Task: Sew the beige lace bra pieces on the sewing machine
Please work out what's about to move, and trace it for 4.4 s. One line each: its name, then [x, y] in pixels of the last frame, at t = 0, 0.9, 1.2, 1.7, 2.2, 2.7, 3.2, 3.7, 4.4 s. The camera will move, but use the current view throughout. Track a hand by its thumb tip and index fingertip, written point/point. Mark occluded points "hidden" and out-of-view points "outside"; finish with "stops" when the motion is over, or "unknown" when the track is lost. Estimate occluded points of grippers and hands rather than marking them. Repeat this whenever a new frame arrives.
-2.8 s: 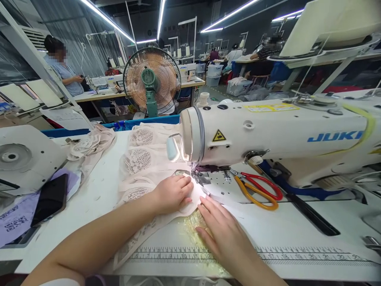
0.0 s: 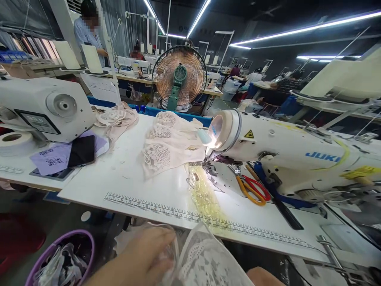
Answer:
beige lace bra piece: [199, 258] [158, 175] [159, 161] [154, 159] [157, 157] [158, 154] stops

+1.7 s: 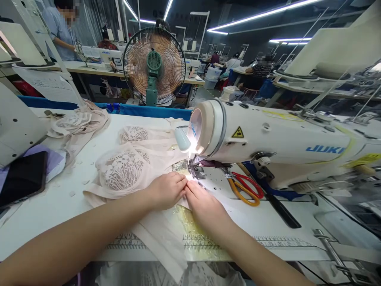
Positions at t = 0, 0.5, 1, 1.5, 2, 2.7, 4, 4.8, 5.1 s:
beige lace bra piece: [128, 172] [131, 170] [131, 167] [133, 165] [133, 164] [134, 162] [141, 151] stops
beige lace bra piece: hidden hidden hidden hidden hidden hidden [128, 210] [138, 212] [140, 211]
left hand: [186, 191]/[188, 184] [190, 186]/[188, 178] [186, 180]/[187, 181] [183, 192]/[188, 186] [179, 189]/[186, 186] [177, 179]/[184, 177] unknown
right hand: [193, 198]/[182, 188] [203, 218]/[194, 205] [195, 208]/[186, 198] [195, 212]/[184, 203] [207, 218]/[199, 209] [208, 220]/[198, 210] [199, 191]/[193, 192] [179, 202]/[175, 191] [190, 209]/[184, 192]

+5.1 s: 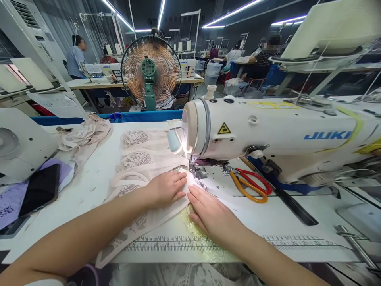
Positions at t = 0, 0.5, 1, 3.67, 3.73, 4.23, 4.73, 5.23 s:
beige lace bra piece: [140, 214] [141, 211] [140, 203] [147, 143] stops
beige lace bra piece: hidden hidden hidden [153, 243] [145, 222] [133, 178] [138, 174] [138, 174]
left hand: [185, 195]/[187, 180] [187, 189]/[188, 178] [186, 184]/[187, 173] [84, 183]/[91, 190] [83, 172]/[89, 179] [103, 159]/[107, 162] [185, 200]/[193, 190] [191, 200]/[187, 185]
right hand: [192, 210]/[186, 194] [195, 211]/[191, 192] [194, 207]/[191, 189] [220, 225]/[211, 219] [208, 210]/[200, 202] [187, 191]/[186, 194] [189, 194]/[181, 186] [211, 226]/[200, 213]

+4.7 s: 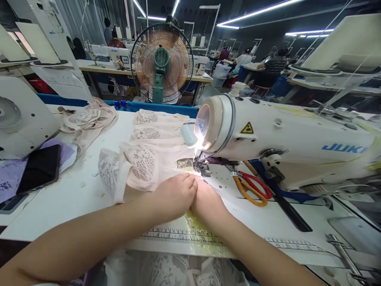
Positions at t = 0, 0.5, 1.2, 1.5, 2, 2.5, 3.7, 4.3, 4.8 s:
beige lace bra piece: [142, 164] [142, 164] [143, 159] [142, 158] [141, 158] [142, 158] [142, 155] [138, 175] [142, 157]
left hand: [188, 194]/[196, 185] [193, 195]/[189, 180] [194, 191]/[187, 181] [196, 188]/[192, 174] [193, 183]/[191, 175] [192, 189]/[199, 186] [186, 173]/[190, 174] [163, 174]/[170, 168] [116, 182]/[124, 181]
right hand: [191, 189]/[183, 181] [212, 221]/[201, 208] [206, 224]/[194, 210] [207, 220]/[196, 209] [203, 213]/[193, 201] [189, 211]/[183, 197] [195, 212]/[187, 201] [147, 256]/[145, 233] [104, 284]/[117, 221]

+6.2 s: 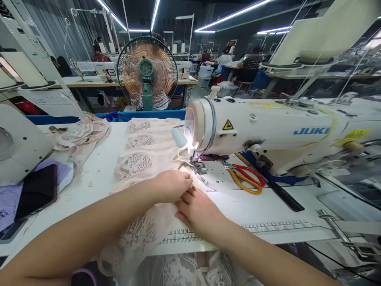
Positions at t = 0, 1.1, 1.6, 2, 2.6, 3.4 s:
beige lace bra piece: [140, 230] [148, 219] [150, 217] [151, 213] stops
left hand: [179, 193]/[185, 189] [188, 188]/[190, 179] [188, 183]/[189, 173] [190, 182]/[191, 172] [189, 186]/[191, 175] [190, 186]/[193, 174]
right hand: [176, 211]/[173, 200] [196, 220]/[190, 205] [196, 213]/[191, 197] [196, 212]/[191, 196] [199, 211]/[193, 197] [200, 207]/[193, 196]

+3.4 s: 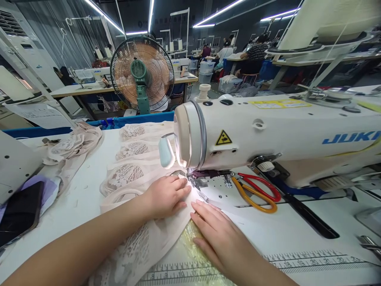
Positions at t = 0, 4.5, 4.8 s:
beige lace bra piece: [138, 238] [124, 166] [124, 166]
left hand: [187, 204]/[190, 189] [90, 221]/[110, 208] [192, 215]/[189, 211]
right hand: [197, 234]/[190, 218] [192, 197]/[191, 204] [197, 209]/[195, 212]

